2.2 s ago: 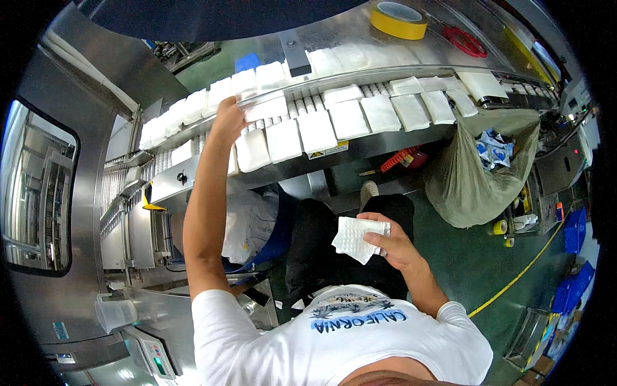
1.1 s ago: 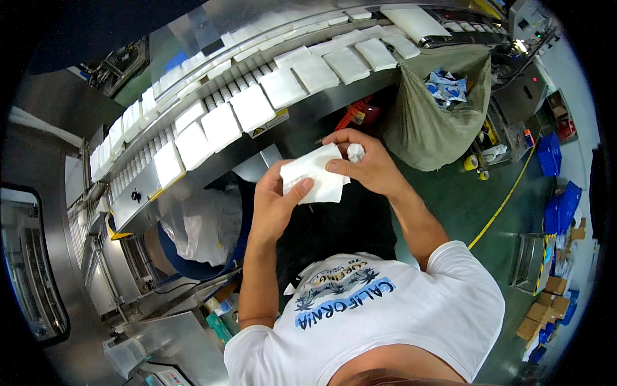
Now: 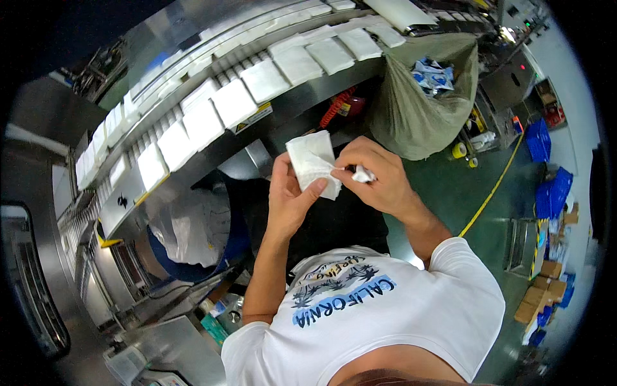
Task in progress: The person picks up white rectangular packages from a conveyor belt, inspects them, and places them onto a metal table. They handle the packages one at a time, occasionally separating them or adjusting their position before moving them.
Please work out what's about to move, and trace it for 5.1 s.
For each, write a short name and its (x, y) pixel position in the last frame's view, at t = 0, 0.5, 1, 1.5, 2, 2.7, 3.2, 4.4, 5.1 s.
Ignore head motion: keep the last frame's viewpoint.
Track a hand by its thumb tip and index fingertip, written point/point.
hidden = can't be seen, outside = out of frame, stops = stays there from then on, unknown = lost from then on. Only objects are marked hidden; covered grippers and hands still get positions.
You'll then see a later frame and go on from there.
white folded wipe stack: (314, 164) (317, 168) (322, 169) (315, 155) (333, 185) (318, 195) (297, 193) (110, 190) hidden
crumpled white wipe: (362, 175) (358, 151) (358, 141) (358, 159) (355, 163) (346, 179) (327, 176) hidden (279, 72)
white folded wipe stack: hidden hidden hidden hidden hidden hidden hidden (255, 60) (259, 112)
left hand: (326, 181)/(305, 153) (330, 185)/(309, 155) (322, 174)/(312, 155) (315, 162)/(307, 146) (329, 193)/(328, 171) (314, 202)/(305, 187) (297, 197)/(283, 187) (111, 191)/(105, 191) (189, 131)/(177, 116)
right hand: (338, 171)/(344, 163) (334, 156)/(337, 145) (337, 147)/(343, 137) (338, 159)/(345, 151) (339, 183)/(337, 162) (328, 191)/(330, 182) (308, 186)/(311, 178) (256, 51)/(275, 49) (265, 97)/(266, 71)

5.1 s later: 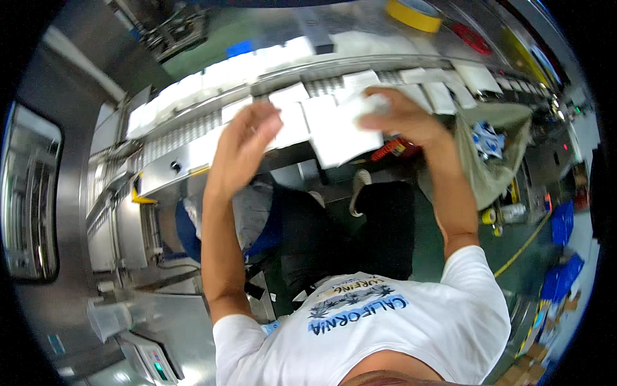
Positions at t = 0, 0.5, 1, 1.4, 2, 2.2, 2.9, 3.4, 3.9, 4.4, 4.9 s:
crumpled white wipe: (376, 104) (403, 165) (353, 187) (257, 307) hidden hidden hidden hidden hidden hidden hidden
white folded wipe stack: (347, 133) (361, 200) (330, 229) (322, 263) (296, 254) (318, 231) (383, 214) (388, 215) (383, 225) (370, 221) (356, 218)
left hand: (283, 128)/(268, 108) (364, 204)/(364, 186) (333, 235)/(329, 221) (317, 262)/(309, 254) (302, 255)/(294, 241) (322, 233)/(313, 216) (389, 233)/(380, 196) (392, 220)/(389, 197) (384, 232)/(376, 203) (363, 231)/(361, 217) (351, 229)/(345, 209)
right hand: (362, 123)/(361, 98) (404, 157)/(383, 149) (359, 196)/(344, 168) (258, 303)/(250, 300) (281, 230)/(282, 213) (332, 226)/(336, 208) (394, 209)/(398, 202) (401, 199)/(407, 189) (384, 227)/(385, 205) (377, 215)/(377, 207) (368, 218)/(364, 207)

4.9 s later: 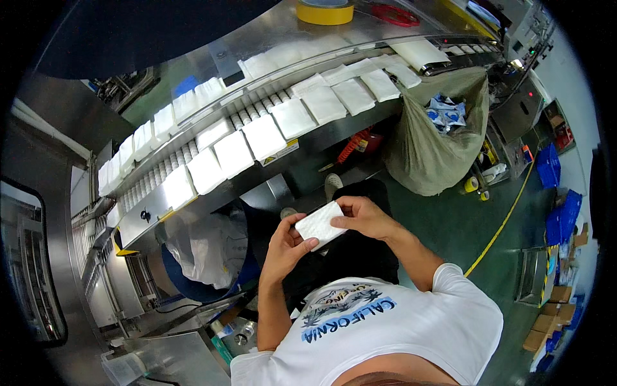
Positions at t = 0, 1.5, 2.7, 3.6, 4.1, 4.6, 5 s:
white folded wipe stack: (321, 226) (299, 246) (304, 236) (318, 217) (311, 212) (309, 166) (243, 105)
left hand: (317, 238)/(308, 219) (305, 228)/(320, 225) (280, 226)/(287, 225) (268, 220)/(254, 221) stops
right hand: (333, 223)/(328, 213) (314, 239)/(304, 231) (320, 229)/(311, 222) (333, 211)/(328, 205) (327, 206)/(321, 201) (328, 160)/(323, 152) (251, 95)/(257, 100)

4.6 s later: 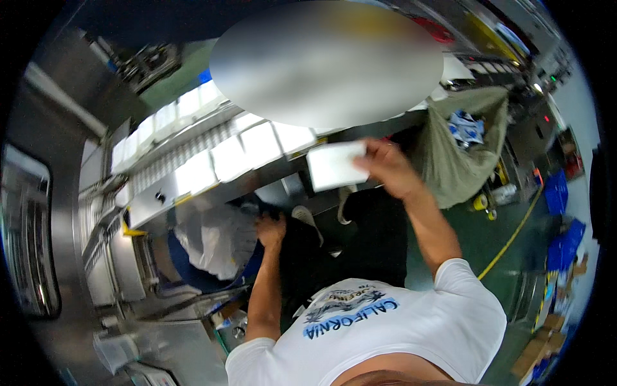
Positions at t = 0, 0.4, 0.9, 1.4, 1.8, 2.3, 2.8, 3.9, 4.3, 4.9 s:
white folded wipe stack: (337, 165) (275, 96) hidden hidden hidden hidden hidden hidden hidden hidden
white folded wipe stack: hidden hidden hidden hidden (309, 57) (264, 108) (273, 95) hidden hidden hidden
left hand: (283, 213)/(268, 213) (285, 210)/(271, 210) (284, 213)/(272, 213) (279, 215)/(268, 213) (281, 212)/(270, 213) (281, 212)/(270, 211) (287, 210)/(274, 211) (278, 214)/(270, 214) (277, 213)/(267, 212) (310, 227)/(293, 213)
right hand: (357, 161)/(352, 153) (285, 87)/(289, 93) (263, 114)/(278, 112) (263, 97)/(274, 94) (298, 47)/(302, 54) (271, 96)/(273, 97) (279, 86)/(286, 76) (346, 203)/(347, 195) (372, 196)/(378, 190) (378, 188)/(380, 190)

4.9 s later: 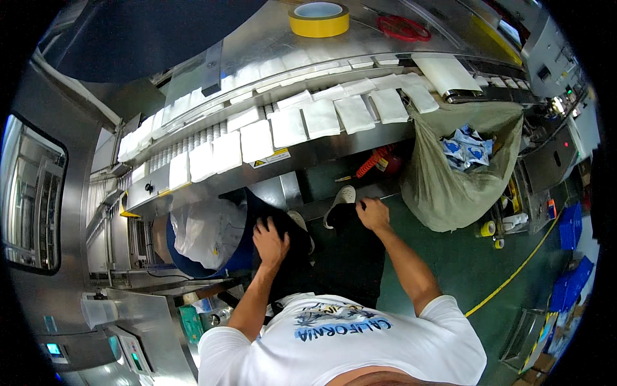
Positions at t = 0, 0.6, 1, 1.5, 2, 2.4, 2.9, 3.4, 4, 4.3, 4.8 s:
left hand: (284, 234)/(269, 219) (262, 308)/(253, 310) unknown
right hand: (358, 202)/(362, 204) (370, 205)/(378, 205) (367, 206)/(374, 207) (351, 208)/(359, 206) (364, 209)/(371, 208) (368, 211)/(376, 209) (373, 217)/(388, 207) (383, 214)/(393, 215) (384, 214)/(391, 216) (386, 216)/(391, 218) (390, 214)/(397, 214)

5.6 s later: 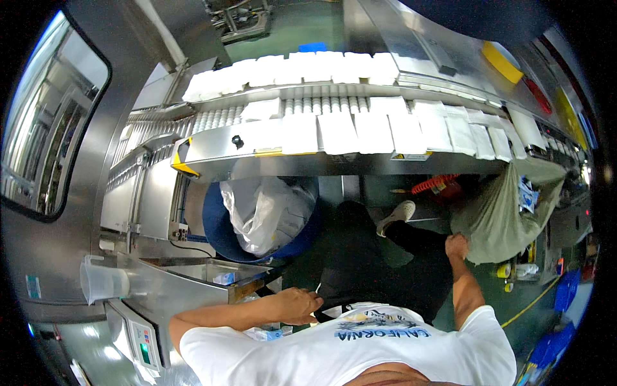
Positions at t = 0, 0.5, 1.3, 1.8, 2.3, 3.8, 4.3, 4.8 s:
white folded wipe stack: hidden (369, 104) (389, 91) (320, 245) (313, 237) (327, 261) (337, 242) (403, 96)
left hand: (314, 322)/(315, 303) (311, 316)/(311, 298) (325, 295)/(326, 280) (311, 253)/(315, 232) (317, 247)/(313, 226) (327, 273)/(323, 245) (324, 270)/(320, 247) (338, 280)/(338, 259)
right hand: (453, 236)/(456, 237) (386, 104)/(393, 105) (396, 83)/(396, 85) (324, 245)/(322, 227) (334, 234)/(342, 220) (331, 267)/(330, 242) (353, 239)/(355, 221) (418, 87)/(416, 94)

